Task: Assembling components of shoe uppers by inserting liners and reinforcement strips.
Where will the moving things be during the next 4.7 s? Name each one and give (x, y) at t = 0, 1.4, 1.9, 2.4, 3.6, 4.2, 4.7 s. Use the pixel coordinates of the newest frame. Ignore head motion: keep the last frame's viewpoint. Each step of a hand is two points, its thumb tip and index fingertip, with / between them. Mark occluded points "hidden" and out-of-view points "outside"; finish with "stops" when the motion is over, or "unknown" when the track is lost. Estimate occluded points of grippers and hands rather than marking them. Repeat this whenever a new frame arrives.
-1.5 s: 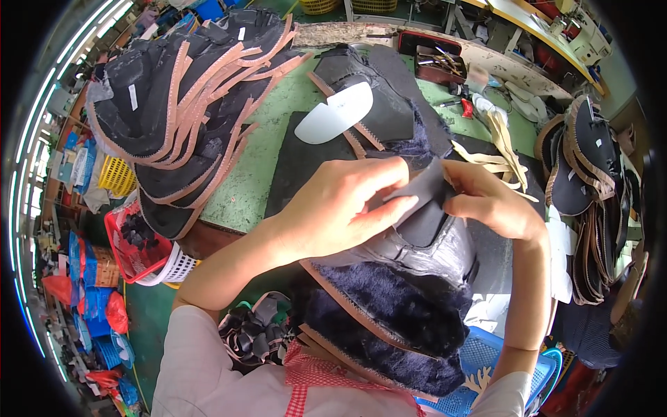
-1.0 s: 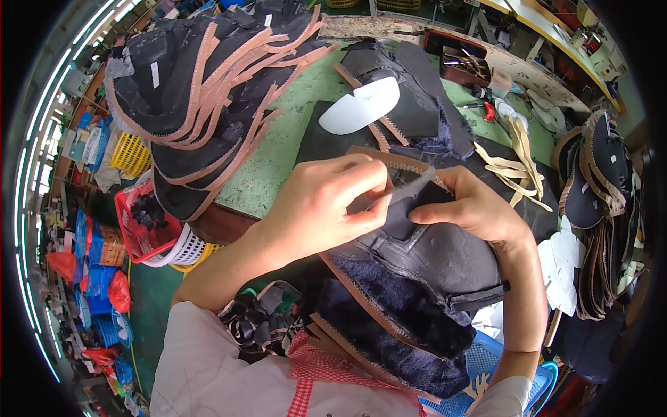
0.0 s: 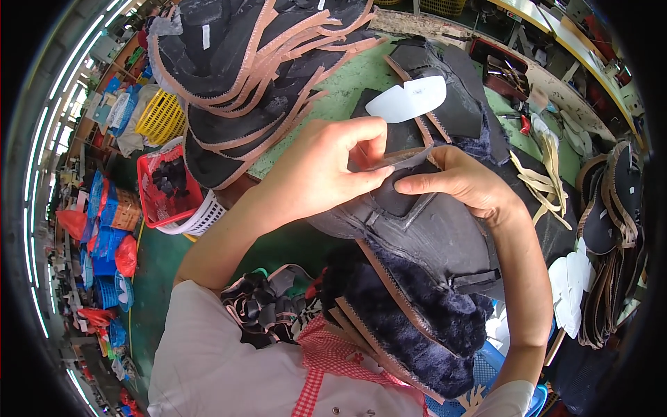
black fur-lined shoe upper with tan trim: (417, 224) (403, 206) stops
yellowish plastic glue container: hidden hidden hidden hidden (196, 220) (535, 68) (562, 143)
bunch of beige reinforcement strips: (545, 182) hidden hidden hidden (541, 188) (553, 237) (547, 230)
left hand: (382, 172)/(368, 165) (310, 228)/(316, 228) (349, 169)/(354, 169) (371, 224)/(376, 222) (145, 248)/(159, 235) (489, 41)/(497, 51) (531, 130)/(538, 139)
right hand: (397, 187)/(389, 175) (325, 202)/(300, 206) (293, 217)/(285, 172) (296, 223)/(293, 180) (544, 189)/(548, 176) (559, 207)/(555, 201) (568, 147)/(578, 134)

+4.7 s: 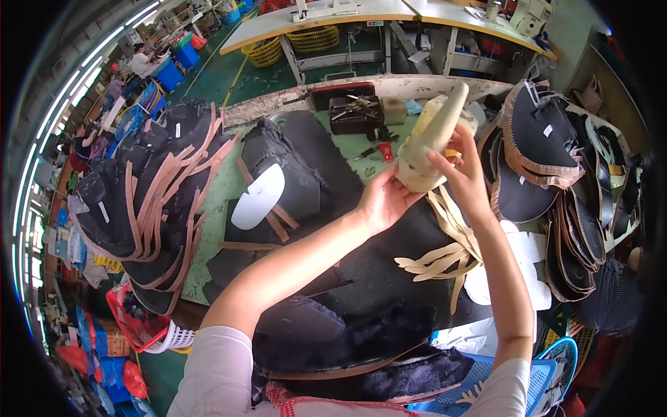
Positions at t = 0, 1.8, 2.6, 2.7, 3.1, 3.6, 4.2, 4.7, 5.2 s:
yellowish plastic glue container: (432, 144) (410, 135) stops
yellow glue brush: hidden (421, 176) (444, 137) (373, 200) (301, 245) (304, 238) (304, 277) (318, 221) (327, 227)
left hand: (388, 156)/(406, 155) (265, 250)/(250, 248) (260, 255)/(264, 252) (259, 257)/(264, 254) (257, 257)/(268, 254) (257, 260)/(267, 256) (260, 254)/(270, 244) (259, 261)/(262, 233) (256, 262)/(258, 235)
right hand: (432, 151)/(443, 125) (462, 188)/(466, 166) (435, 159)/(431, 145) (348, 217)/(343, 200) (274, 254)/(263, 245) (275, 247)/(270, 237) (283, 272)/(265, 266) (293, 237)/(295, 227) (305, 241)/(303, 233)

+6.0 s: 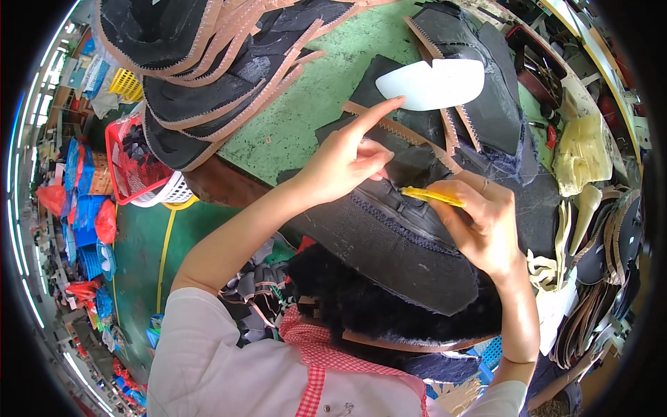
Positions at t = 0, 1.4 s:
black fur-lined shoe upper with tan trim: (394, 221) outside
yellow glue brush: (436, 196) (596, 164)
left hand: (390, 159)/(395, 104) outside
right hand: (438, 197)/(438, 185) (598, 180)/(608, 176)

